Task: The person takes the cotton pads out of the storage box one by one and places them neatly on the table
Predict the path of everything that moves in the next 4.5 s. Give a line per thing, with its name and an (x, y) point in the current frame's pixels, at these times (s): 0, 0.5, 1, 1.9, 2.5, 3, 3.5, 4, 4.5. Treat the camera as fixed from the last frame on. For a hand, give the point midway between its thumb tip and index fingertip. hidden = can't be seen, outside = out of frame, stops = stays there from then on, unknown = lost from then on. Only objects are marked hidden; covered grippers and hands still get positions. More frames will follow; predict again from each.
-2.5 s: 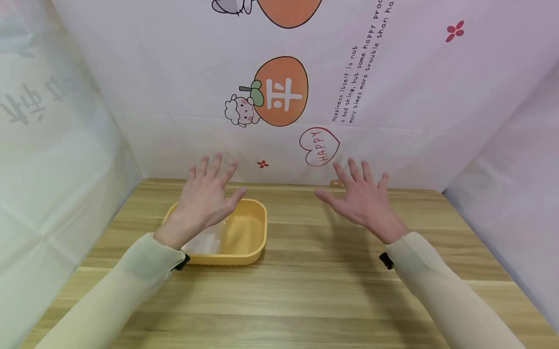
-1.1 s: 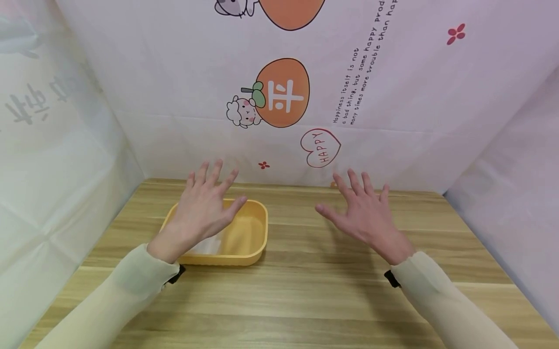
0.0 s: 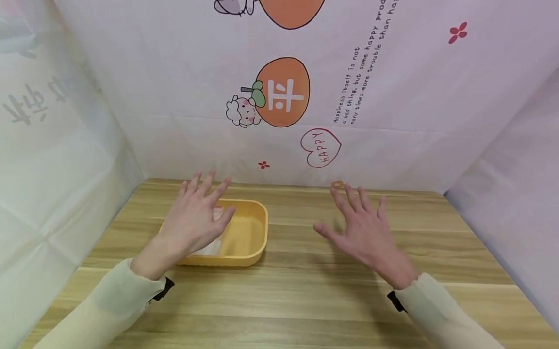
yellow plastic storage box: (222, 236) (222, 236) (222, 236) (222, 236) (215, 234) (216, 233) (226, 234) (232, 234) (242, 236)
left hand: (237, 193) (230, 195) (214, 206) (181, 228) (171, 233) (172, 237) (183, 238) (190, 238) (199, 238)
right hand: (330, 206) (330, 212) (330, 217) (325, 232) (321, 240) (319, 244) (319, 245) (319, 248) (314, 247)

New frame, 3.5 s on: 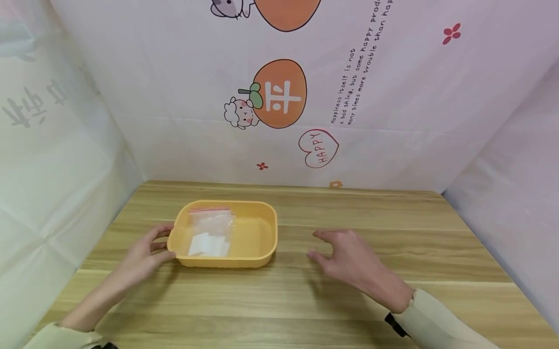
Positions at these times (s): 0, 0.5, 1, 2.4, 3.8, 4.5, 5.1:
yellow plastic storage box: (224, 235) (230, 235) (240, 236) (246, 235) stops
clear zip bag with cotton pad: (211, 233) (211, 233) (211, 233) (231, 232) (228, 229) (243, 210) (266, 193)
left hand: (181, 239) (189, 239) (198, 239) (205, 236) stops
right hand: (317, 245) (317, 247) (312, 246) (245, 227) (234, 225) (249, 208) (276, 188)

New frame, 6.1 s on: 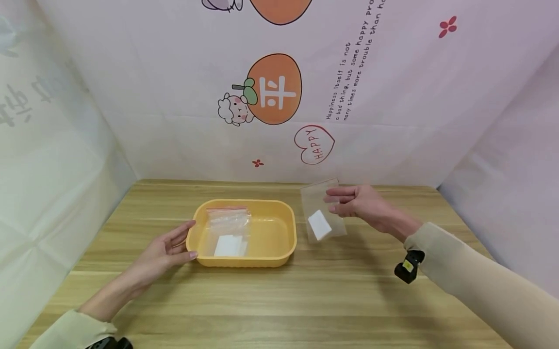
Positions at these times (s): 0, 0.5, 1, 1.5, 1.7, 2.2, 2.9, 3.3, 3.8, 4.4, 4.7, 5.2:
clear zip bag with cotton pad: (323, 211) (321, 226) (321, 229) (322, 230) (321, 231) (320, 229) (315, 234) stops
right hand: (333, 200) (332, 216) (333, 220) (332, 222) (332, 222) (335, 224) (334, 232) (337, 231) (319, 220) (264, 222) (256, 225) (252, 228)

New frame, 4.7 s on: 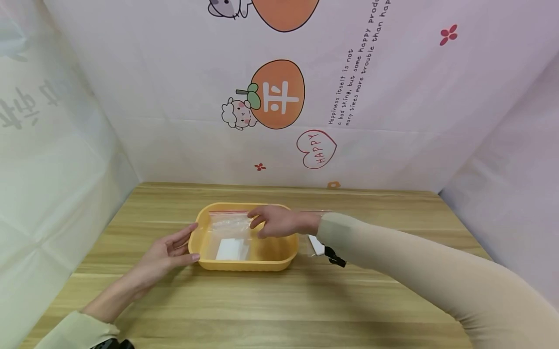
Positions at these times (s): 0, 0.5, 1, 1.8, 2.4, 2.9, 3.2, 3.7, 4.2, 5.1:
clear zip bag with cotton pad: (231, 236) (231, 236) (229, 235) (229, 233) (231, 230) (238, 227) (246, 220) (263, 211) (283, 213) (325, 241)
right hand: (258, 228) (254, 231) (241, 229) (237, 228) (244, 224) (249, 220) (254, 212) (270, 201) (292, 201) (335, 230)

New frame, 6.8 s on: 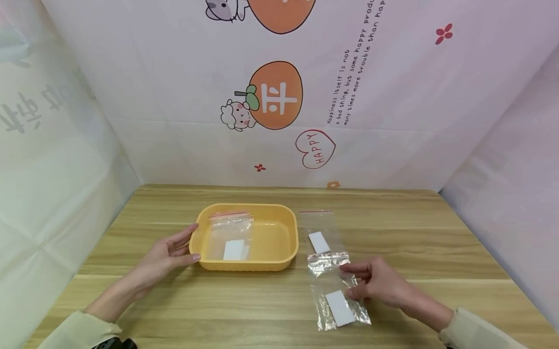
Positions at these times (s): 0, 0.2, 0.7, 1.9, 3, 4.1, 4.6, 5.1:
right hand: (348, 282) (349, 284) (352, 287) (347, 270) (262, 230) (240, 230) stops

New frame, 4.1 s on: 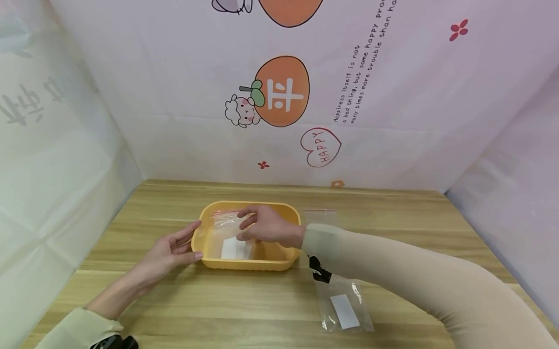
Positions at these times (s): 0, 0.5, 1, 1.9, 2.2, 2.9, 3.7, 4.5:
clear zip bag with cotton pad: (233, 235) (232, 233) (233, 232) (245, 230) (258, 225) (282, 210) (345, 215) (358, 229)
right hand: (243, 229) (237, 232) (240, 230) (259, 226) (267, 219) (294, 200) (357, 207) (369, 223)

